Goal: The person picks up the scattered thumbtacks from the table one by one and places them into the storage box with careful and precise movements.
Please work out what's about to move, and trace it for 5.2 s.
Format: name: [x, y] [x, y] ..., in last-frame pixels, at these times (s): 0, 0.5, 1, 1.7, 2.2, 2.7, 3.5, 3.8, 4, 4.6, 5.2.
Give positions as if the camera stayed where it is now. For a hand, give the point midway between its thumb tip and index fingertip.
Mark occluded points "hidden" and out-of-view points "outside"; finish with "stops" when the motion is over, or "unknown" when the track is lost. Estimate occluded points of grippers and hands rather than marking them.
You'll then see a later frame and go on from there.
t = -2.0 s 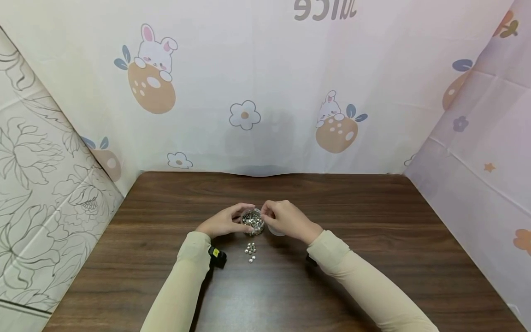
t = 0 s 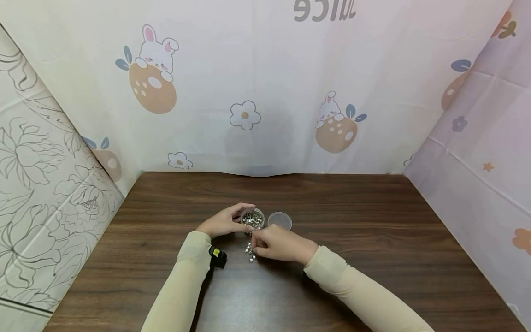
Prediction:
silver thumbtack: [254, 256] [252, 256] [252, 255] [252, 254] [252, 249] [255, 230] [258, 215] [257, 213] [257, 213] hidden hidden
right hand: [262, 252] [261, 259] [261, 259] [262, 257] [261, 253] [262, 232] [266, 216] [265, 216] [265, 215] [264, 229] [261, 243]

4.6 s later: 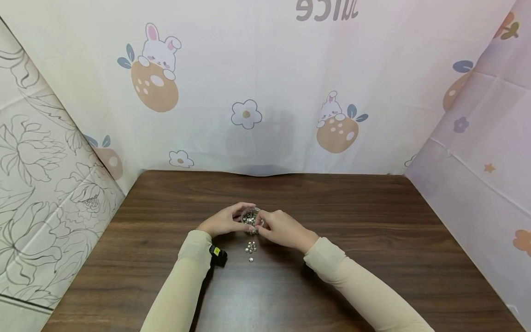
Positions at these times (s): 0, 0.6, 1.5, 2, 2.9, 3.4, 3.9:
silver thumbtack: [252, 242] [252, 242] [252, 243] [253, 241] [258, 217] [257, 213] [254, 212]
right hand: [265, 229] [262, 243] [260, 246] [263, 243] [267, 220] [266, 215] [261, 213]

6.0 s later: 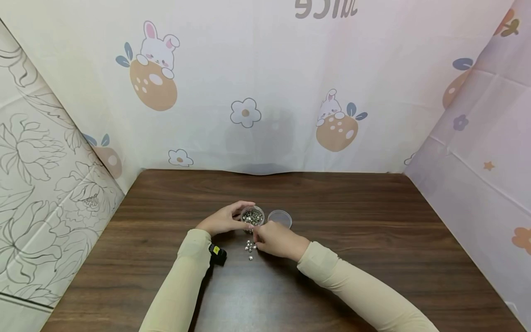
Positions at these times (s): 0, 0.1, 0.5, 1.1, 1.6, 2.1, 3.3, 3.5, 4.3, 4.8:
silver thumbtack: [256, 243] [256, 243] [256, 243] [255, 242] [257, 236] [256, 226] [253, 217] hidden hidden hidden
right hand: [264, 245] [264, 245] [264, 242] [264, 242] [265, 238] [265, 228] [261, 218] [262, 221] [262, 242] [262, 247]

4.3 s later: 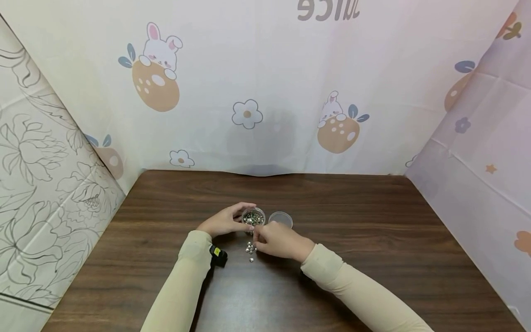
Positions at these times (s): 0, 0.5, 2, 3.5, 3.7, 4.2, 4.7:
silver thumbtack: [255, 248] [255, 248] [256, 243] [257, 219] hidden hidden hidden
right hand: [263, 244] [263, 249] [265, 245] [265, 221] [265, 221] [264, 232] [260, 259]

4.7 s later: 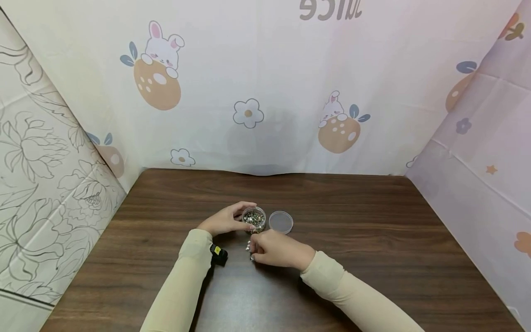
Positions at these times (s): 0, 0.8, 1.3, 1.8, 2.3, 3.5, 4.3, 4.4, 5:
silver thumbtack: [252, 258] [251, 259] [251, 258] [252, 256] [255, 244] [258, 216] hidden hidden hidden
right hand: [260, 258] [260, 259] [262, 257] [262, 256] [263, 245] [266, 219] [263, 235] [262, 238] [260, 245]

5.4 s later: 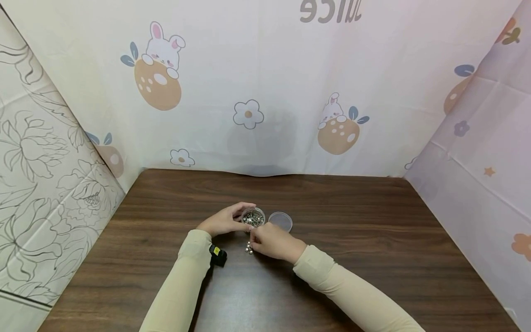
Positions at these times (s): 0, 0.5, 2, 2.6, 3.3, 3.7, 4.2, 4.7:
silver thumbtack: [251, 245] [252, 245] [256, 220] hidden hidden hidden hidden hidden
right hand: [261, 247] [261, 247] [265, 223] [264, 230] [260, 254] [259, 255] [261, 251] [260, 250]

